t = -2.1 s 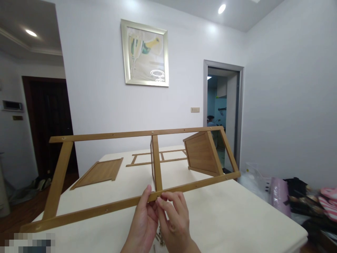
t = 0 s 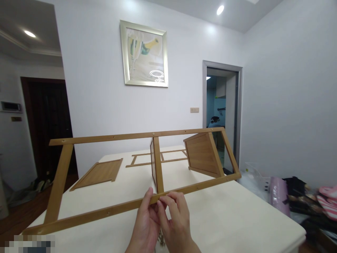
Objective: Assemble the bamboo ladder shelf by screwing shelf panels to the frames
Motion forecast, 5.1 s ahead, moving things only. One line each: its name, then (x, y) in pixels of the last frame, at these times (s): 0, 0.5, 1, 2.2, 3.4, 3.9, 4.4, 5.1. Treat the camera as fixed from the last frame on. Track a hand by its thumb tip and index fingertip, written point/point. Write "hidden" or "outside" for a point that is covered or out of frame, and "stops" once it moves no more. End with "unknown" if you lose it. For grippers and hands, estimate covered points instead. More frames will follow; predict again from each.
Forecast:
bamboo ladder frame with attached shelf panels: (158, 164) (158, 164) (158, 164) (159, 165) (161, 172) (161, 172) (162, 172) (157, 173)
silver hex key: hidden hidden hidden hidden (175, 231) (175, 230) (181, 220) (181, 215)
right hand: (163, 202)/(160, 200) (163, 204)/(159, 196) (163, 203)/(161, 200) (163, 202)/(159, 199) (188, 231)/(186, 227) (188, 229)/(182, 236) (193, 226)/(181, 220) (185, 225)/(182, 224)

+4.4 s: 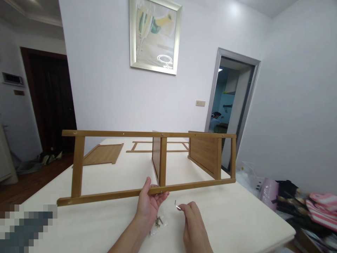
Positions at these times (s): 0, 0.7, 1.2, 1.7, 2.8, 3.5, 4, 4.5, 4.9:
bamboo ladder frame with attached shelf panels: (163, 161) (158, 161) (154, 161) (152, 168) (162, 171) stops
silver hex key: (178, 207) (179, 203) (178, 206) (175, 209) (159, 211) (156, 212) stops
small metal screw: (161, 190) (156, 189) (153, 189) (151, 198) (155, 202) stops
right hand: (189, 213)/(178, 207) (182, 212)/(179, 211) (183, 214)/(179, 213) (176, 216)/(176, 204) (165, 217)/(160, 217) (163, 218)/(158, 220) (162, 220)/(156, 223) (158, 224)/(153, 228) (158, 224)/(154, 227)

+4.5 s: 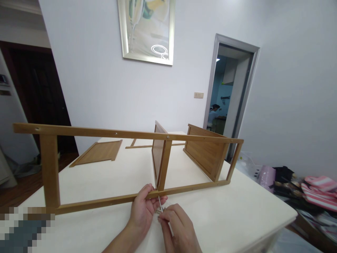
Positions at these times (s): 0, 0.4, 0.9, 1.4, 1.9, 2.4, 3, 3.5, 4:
right hand: (165, 217)/(159, 221) (165, 217)/(160, 221) (166, 217)/(155, 215) (165, 220)/(154, 216) (167, 214)/(162, 215) (166, 215)/(161, 212) (164, 214)/(165, 225) (164, 214)/(165, 226) (164, 213)/(163, 223)

